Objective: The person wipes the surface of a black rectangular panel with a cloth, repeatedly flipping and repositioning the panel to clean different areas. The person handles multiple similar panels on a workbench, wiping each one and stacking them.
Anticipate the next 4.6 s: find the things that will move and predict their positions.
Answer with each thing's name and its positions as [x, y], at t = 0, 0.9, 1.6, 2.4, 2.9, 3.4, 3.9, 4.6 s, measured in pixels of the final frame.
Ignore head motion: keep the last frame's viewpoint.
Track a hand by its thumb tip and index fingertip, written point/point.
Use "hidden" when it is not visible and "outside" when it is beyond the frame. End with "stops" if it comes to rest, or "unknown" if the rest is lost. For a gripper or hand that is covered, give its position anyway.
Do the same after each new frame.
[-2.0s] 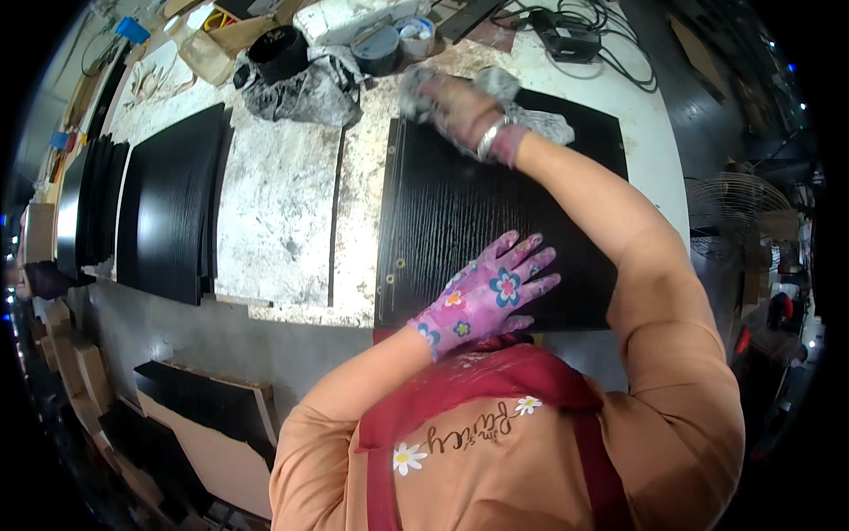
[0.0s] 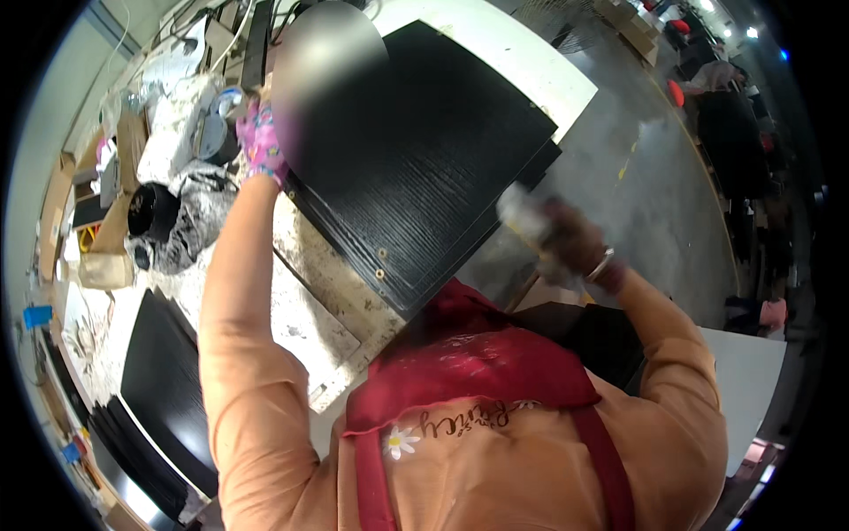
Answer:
grey wiping cloth: [533, 228] [535, 149] [521, 93] [581, 79] [598, 131] [492, 169] [460, 137] [543, 150]
black wood-grain panel: [414, 166] [421, 156] [366, 151] [544, 21] [461, 146] [429, 169] [420, 173] [417, 163]
left hand: [292, 109]/[282, 102] [306, 101]/[285, 88] [286, 100]/[276, 106] [442, 15]/outside [505, 255]/[499, 239] [337, 139]/[320, 112] [336, 135]/[322, 109] [318, 145]/[310, 116]
right hand: [547, 232]/[536, 212] [529, 152]/[524, 139] [512, 106]/[507, 85] [579, 61]/[570, 45] [594, 111]/[595, 94] [475, 206]/[461, 187] [431, 158]/[418, 139] [536, 163]/[528, 145]

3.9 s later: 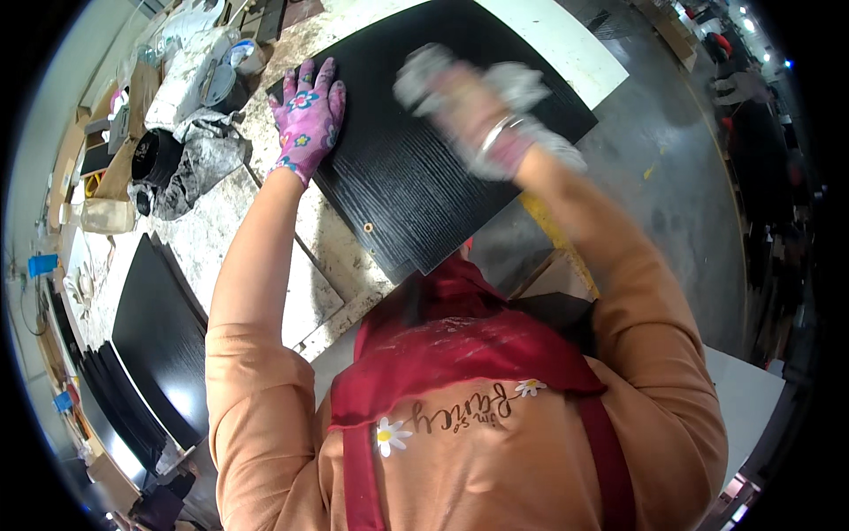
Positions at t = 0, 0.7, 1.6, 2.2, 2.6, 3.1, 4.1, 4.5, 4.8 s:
grey wiping cloth: [471, 96] [562, 121] [483, 22] [450, 4] [400, 37] [344, 51] [379, 28] [553, 52] [570, 92]
black wood-grain panel: [427, 133] [421, 126] [447, 129] [445, 116] [419, 96] [408, 97] [424, 83] [424, 105] [428, 110]
left hand: [342, 87]/[330, 61] [322, 97]/[318, 68] [410, 27]/[386, 16] [417, 27]/[400, 9] [524, 146]/[523, 104] [520, 140]/[520, 100] [508, 127]/[516, 97] [362, 242]/[355, 233] [372, 303]/[370, 292]
right hand: [438, 115]/[425, 94] [552, 134]/[545, 114] [476, 21]/[469, 5] outside [377, 54]/[358, 50] [310, 70]/[294, 60] [333, 38]/[322, 36] [523, 39]/[528, 37] [534, 76]/[540, 78]

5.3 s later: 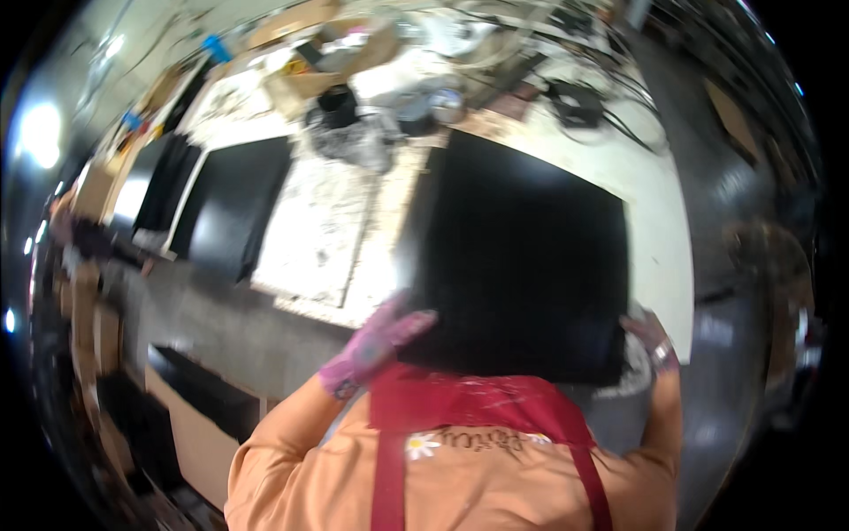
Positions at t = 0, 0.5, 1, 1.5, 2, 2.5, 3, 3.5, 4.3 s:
grey wiping cloth: [634, 361] [469, 299] [318, 271] [476, 265] [464, 214] [474, 175] [566, 186] [575, 198] [575, 207]
black wood-grain panel: [520, 259] [310, 244] [239, 212] [238, 196] stops
black wood-grain panel: [422, 219] [422, 219] [422, 219] [422, 219] [444, 221] [445, 212] [460, 205] [493, 214] [499, 252]
left hand: [423, 317]/[409, 289] [226, 281]/[223, 267] [192, 236]/[183, 222] [234, 237]/[235, 213] [451, 325]/[479, 301] [456, 326]/[485, 298] [456, 325]/[487, 294] [455, 223]/[474, 208] [443, 151]/[445, 152]
right hand: [625, 322]/[626, 313] [435, 273]/[450, 271] [286, 234]/[303, 233] [483, 228]/[491, 219] [429, 216]/[417, 197] [454, 168]/[447, 148] [545, 154]/[540, 151] [562, 201]/[560, 184] [536, 196]/[533, 177]

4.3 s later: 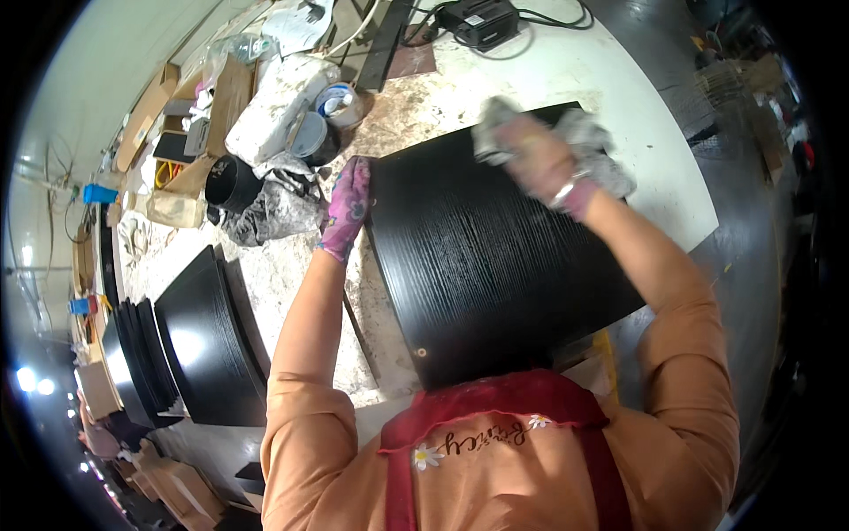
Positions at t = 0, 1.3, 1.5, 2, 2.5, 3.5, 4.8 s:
grey wiping cloth: [550, 146] [484, 159] [443, 163] [421, 163] [418, 150] [466, 129] [552, 141]
left hand: [363, 164]/[365, 160] [501, 262]/[507, 225] [514, 279]/[522, 233] [516, 279]/[520, 239] [514, 278]/[520, 234] [508, 266]/[513, 231] [356, 176]/[354, 160]
right hand: [499, 156]/[484, 137] [472, 161]/[454, 143] [405, 176]/[385, 165] [371, 180]/[360, 167] [373, 142]/[364, 129] [425, 95]/[410, 80] [529, 109]/[515, 107]

